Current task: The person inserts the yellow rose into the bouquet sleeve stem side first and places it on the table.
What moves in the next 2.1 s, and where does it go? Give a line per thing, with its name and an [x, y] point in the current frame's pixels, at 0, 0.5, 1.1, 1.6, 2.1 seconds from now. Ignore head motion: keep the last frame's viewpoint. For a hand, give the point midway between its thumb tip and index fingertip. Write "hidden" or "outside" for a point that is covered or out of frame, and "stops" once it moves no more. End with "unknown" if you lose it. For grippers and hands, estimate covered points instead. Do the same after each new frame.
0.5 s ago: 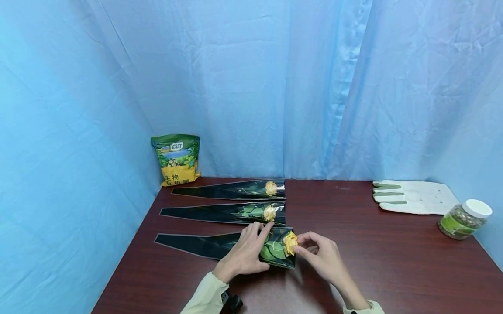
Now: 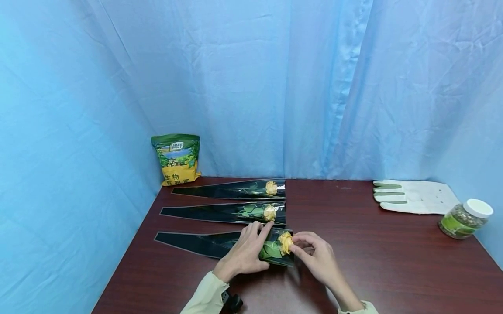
yellow rose: [285, 243] [279, 243] [273, 242] stops
left hand: [277, 240] [275, 239] [272, 238] [270, 237] [266, 238]
right hand: [294, 242] [289, 239] [285, 243] [285, 250] [283, 253]

